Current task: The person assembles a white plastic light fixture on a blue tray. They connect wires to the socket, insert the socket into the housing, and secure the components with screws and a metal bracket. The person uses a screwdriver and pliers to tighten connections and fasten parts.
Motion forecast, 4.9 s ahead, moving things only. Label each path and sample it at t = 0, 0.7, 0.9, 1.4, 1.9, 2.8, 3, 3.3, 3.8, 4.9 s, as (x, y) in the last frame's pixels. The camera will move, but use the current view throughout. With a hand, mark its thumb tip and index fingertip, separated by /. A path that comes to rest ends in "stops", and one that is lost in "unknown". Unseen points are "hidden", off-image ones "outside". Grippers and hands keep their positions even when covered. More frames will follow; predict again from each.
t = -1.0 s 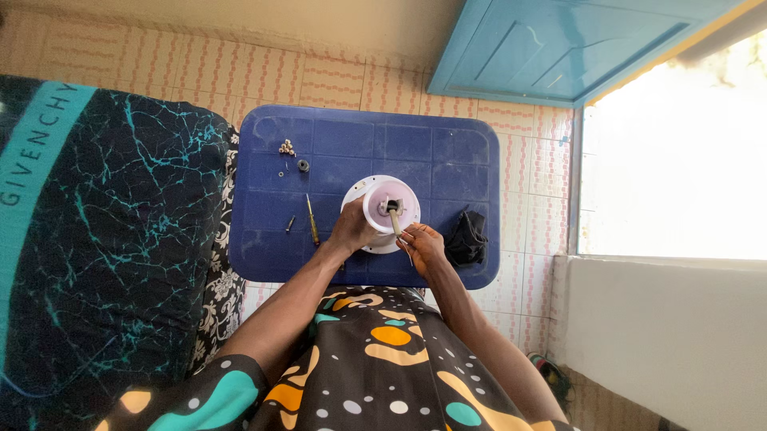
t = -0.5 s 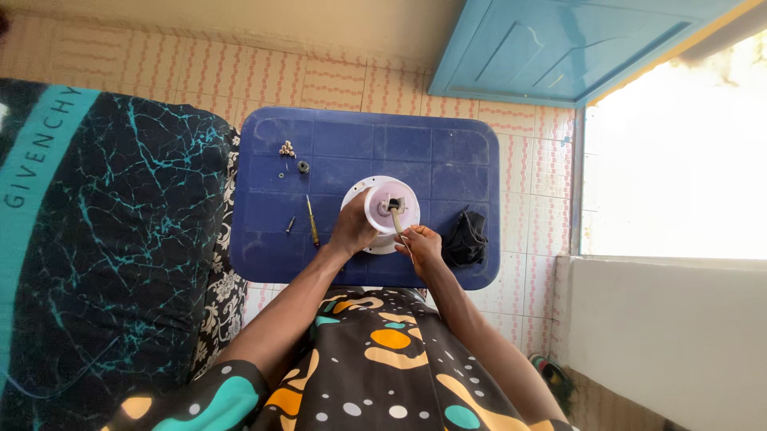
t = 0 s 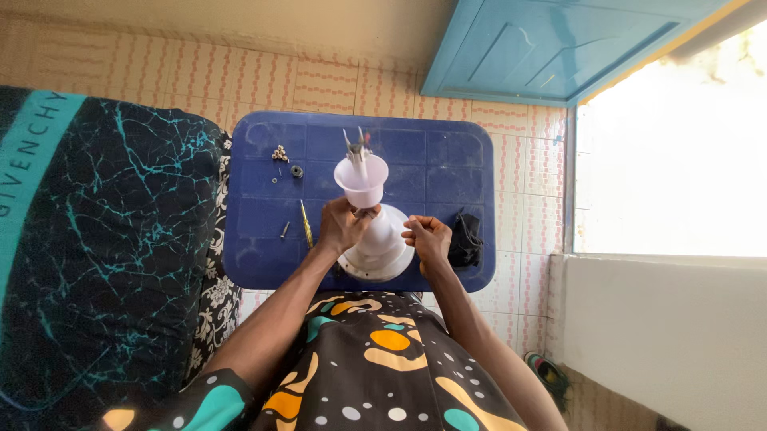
white plastic fixture with round base and cups: (370, 219) (363, 208) (356, 205) (356, 206) (351, 208) (360, 220) stops
left hand: (376, 208)/(372, 209) (368, 182)/(362, 193) (356, 177)/(352, 187) (356, 177)/(348, 187) (352, 176)/(354, 185) (361, 199)/(365, 205) (362, 206)/(365, 201) (368, 225)/(366, 199) (367, 224)/(363, 200) (377, 231)/(366, 211)
right hand: (411, 219)/(410, 222) (408, 211)/(411, 216) (418, 229)/(416, 232) (423, 228)/(411, 235) (380, 225)/(387, 226) (403, 216)/(393, 210) (401, 215)/(397, 210) (397, 209)/(390, 215) (391, 206)/(392, 208) (367, 212)/(373, 214)

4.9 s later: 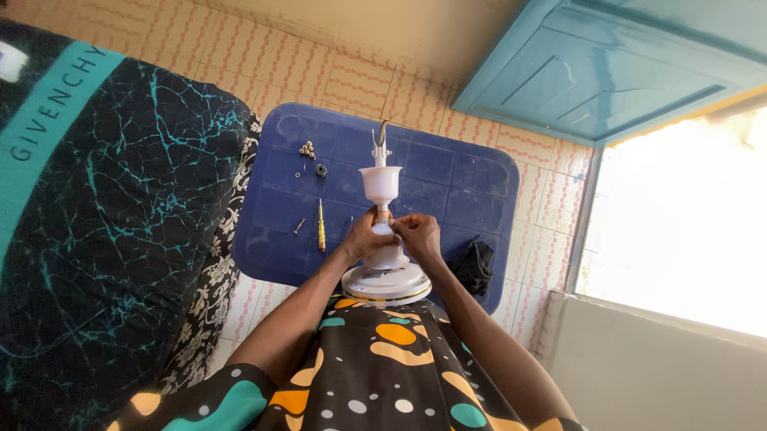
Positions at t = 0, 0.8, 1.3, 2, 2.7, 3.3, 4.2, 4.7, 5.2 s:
right hand: (392, 222)/(397, 225) (392, 226)/(397, 227) (392, 226)/(395, 226) (393, 226)/(398, 230) (397, 231)/(398, 227) (396, 229)/(400, 230) (396, 227)/(401, 232) (396, 223)/(396, 227) (401, 194)/(401, 194)

